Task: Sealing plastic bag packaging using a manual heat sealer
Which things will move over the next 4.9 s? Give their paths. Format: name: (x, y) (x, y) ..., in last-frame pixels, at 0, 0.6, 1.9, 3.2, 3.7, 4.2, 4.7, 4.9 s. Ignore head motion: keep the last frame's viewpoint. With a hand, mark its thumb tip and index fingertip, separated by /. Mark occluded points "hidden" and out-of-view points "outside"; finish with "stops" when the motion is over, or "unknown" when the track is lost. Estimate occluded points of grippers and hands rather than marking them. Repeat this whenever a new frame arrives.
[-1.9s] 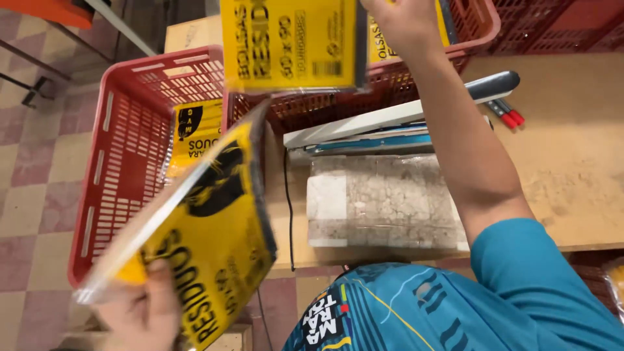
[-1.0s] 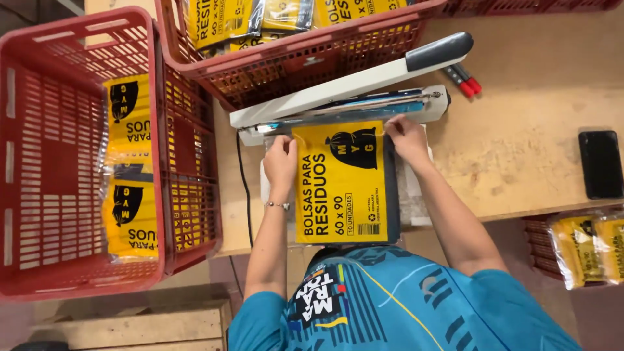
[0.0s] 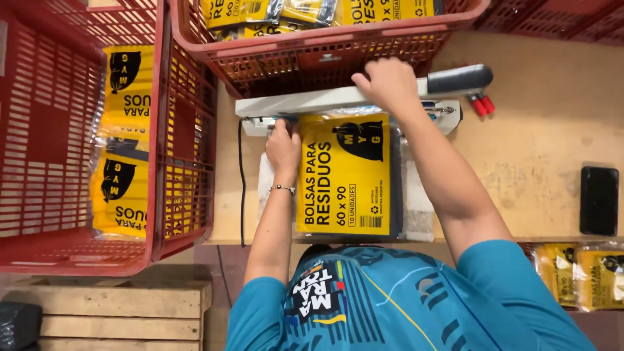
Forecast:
yellow pack of garbage bags: (347, 174) (348, 180) (354, 181) (294, 168) (259, 141) outside stops
yellow pack of garbage bags: (127, 90) (127, 90) (127, 90) (127, 90) (127, 90) (127, 90) (155, 86) (155, 85)
white heat sealer arm with black handle: (363, 96) (353, 110) (356, 114) (369, 88) stops
left hand: (295, 127)/(288, 129) (306, 165)/(293, 160) (332, 171)/(321, 170) (190, 168)/(192, 164) (94, 140)/(90, 139) (98, 146)/(97, 152) (105, 119)/(95, 138) (103, 120)/(104, 130)
right hand: (357, 76)/(375, 84) (358, 92)/(369, 95) (364, 95)/(370, 98) (333, 173)/(335, 162) (306, 151)/(307, 138) outside (359, 129)/(358, 121) (379, 149)/(377, 144)

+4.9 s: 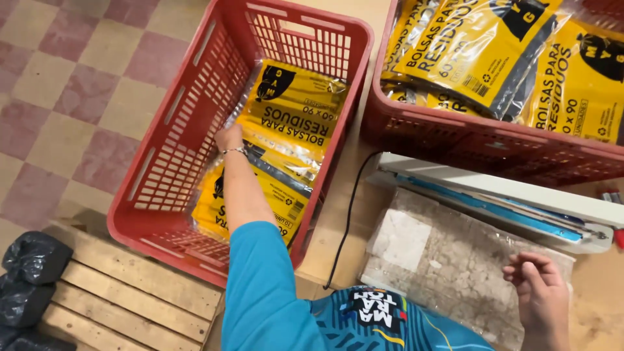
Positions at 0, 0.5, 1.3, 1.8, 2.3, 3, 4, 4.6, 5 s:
yellow pack of garbage bags: (293, 109) (288, 111) (392, 190) (470, 295) (460, 289) (450, 286) (448, 264) stops
white heat sealer arm with black handle: (527, 195) (527, 195) (527, 195) (527, 195) (527, 195) (527, 195) (527, 195) (554, 210) (496, 203)
left hand: (239, 128)/(233, 135) (230, 86)/(235, 94) (456, 69)/(387, 165) (439, 222)/(442, 224) (439, 245)/(427, 223) (424, 236)/(413, 235) (415, 201)/(407, 200) (421, 197)/(408, 202) (424, 195)/(414, 199)
right hand: (525, 265)/(524, 258) (502, 256)/(498, 254) (488, 270)/(484, 232) (516, 321)/(522, 319) (523, 304)/(537, 299) (529, 254)/(531, 250) (540, 232)/(549, 234) (586, 204)/(585, 218) (522, 193)/(524, 196)

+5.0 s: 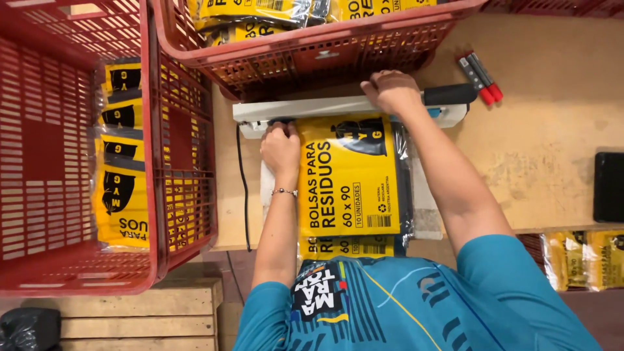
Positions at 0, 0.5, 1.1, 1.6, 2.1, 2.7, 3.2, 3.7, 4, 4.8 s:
yellow pack of garbage bags: (351, 175) (348, 181) (349, 180) (351, 178) (351, 174) (307, 153) (359, 9) outside stops
yellow pack of garbage bags: (349, 247) (349, 247) (349, 247) (349, 247) (349, 247) (349, 247) (349, 247) (352, 202) (353, 195) (356, 177)
white heat sealer arm with black handle: (356, 104) (353, 107) (354, 108) (353, 108) (363, 101) (367, 91) stops
left hand: (291, 125)/(285, 132) (300, 153)/(293, 159) (314, 160)/(304, 164) (332, 167)/(314, 169) (326, 171)/(313, 170) (313, 168)/(300, 165) (286, 3)/outside (305, 175)/(288, 162) (312, 162)/(292, 147) (298, 130)/(291, 132)
right hand: (363, 85)/(375, 87) (355, 91)/(373, 93) (355, 95)/(373, 94) (355, 95)/(372, 93) (369, 69)/(373, 70) (414, 170)/(412, 172) (412, 184)/(413, 178) (396, 148)/(404, 134) (403, 128)/(415, 120) (407, 117)/(419, 108)

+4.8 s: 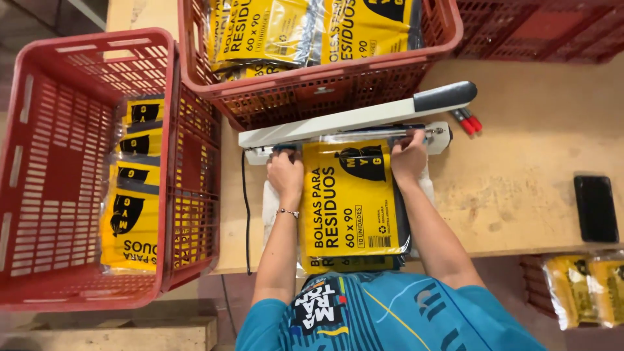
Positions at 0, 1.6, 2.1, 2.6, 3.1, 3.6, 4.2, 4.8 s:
yellow pack of garbage bags: (353, 197) (347, 203) (347, 203) (347, 203) (352, 203) (352, 197) (344, 199) (289, 49)
yellow pack of garbage bags: (351, 263) (351, 263) (351, 263) (351, 263) (351, 263) (351, 263) (351, 263) (352, 224)
white heat sealer arm with black handle: (359, 119) (341, 135) (341, 134) (343, 134) (360, 129) stops
right hand: (398, 143)/(409, 135) (360, 117)/(369, 124) (359, 117)/(368, 122) (361, 115)/(369, 121) (367, 142)/(370, 145) (373, 180)/(394, 174) (358, 202)/(372, 192) (398, 176)/(403, 163)

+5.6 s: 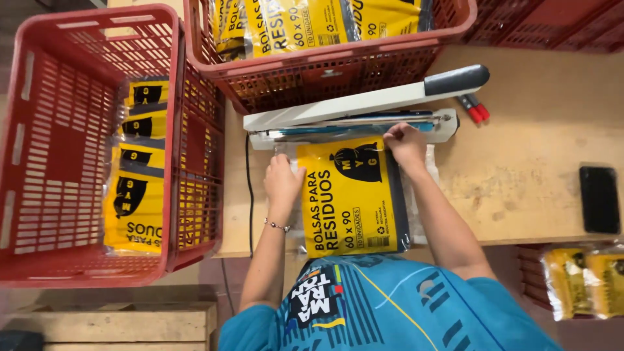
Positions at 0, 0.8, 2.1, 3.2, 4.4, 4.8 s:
yellow pack of garbage bags: (351, 197) (353, 184) (356, 181) (355, 182) (297, 186) (312, 25)
yellow pack of garbage bags: (134, 213) (134, 213) (161, 210) (180, 192) (159, 208) (63, 139)
white heat sealer arm with black handle: (367, 101) (356, 104) (352, 119) (367, 102) stops
left hand: (305, 170)/(287, 163) (303, 143)/(295, 146) (131, 174)/(139, 171) (129, 150)/(131, 138) (102, 156)/(102, 158) outside
right hand: (383, 138)/(387, 137) (377, 108)/(381, 111) (366, 100)/(375, 103) (357, 144)/(375, 138) (333, 182)/(338, 181) outside

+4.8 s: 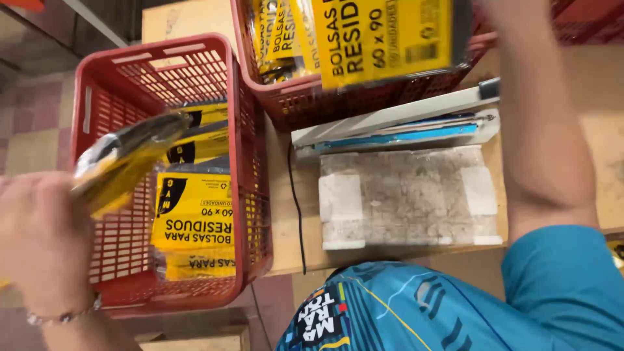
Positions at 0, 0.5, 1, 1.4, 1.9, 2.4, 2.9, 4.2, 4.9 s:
yellow pack of garbage bags: (390, 34) (467, 27) stops
yellow pack of garbage bags: (122, 166) (339, 236) (394, 210) (392, 210) (398, 198) (397, 197) (398, 196) (393, 191) (398, 190)
white heat sealer arm with black handle: (414, 114) (414, 114) (414, 114) (414, 114) (414, 114) (414, 114) (414, 114) (393, 123) (393, 126)
left hand: (69, 182)/(73, 189) (346, 177)/(347, 185) (373, 184)/(362, 171) (362, 194)/(346, 185) (367, 190)/(349, 172) (359, 191)/(347, 184) (347, 165)/(339, 163) (348, 164)/(337, 160) (366, 174)/(361, 180)
right hand: (428, 1)/outside (373, 230)/(369, 186) (441, 211)/(448, 184) (425, 176)/(435, 159) (438, 152)/(442, 148) (443, 149)/(445, 147) (443, 140)/(448, 140) (403, 106)/(411, 107) (404, 110)/(412, 111)

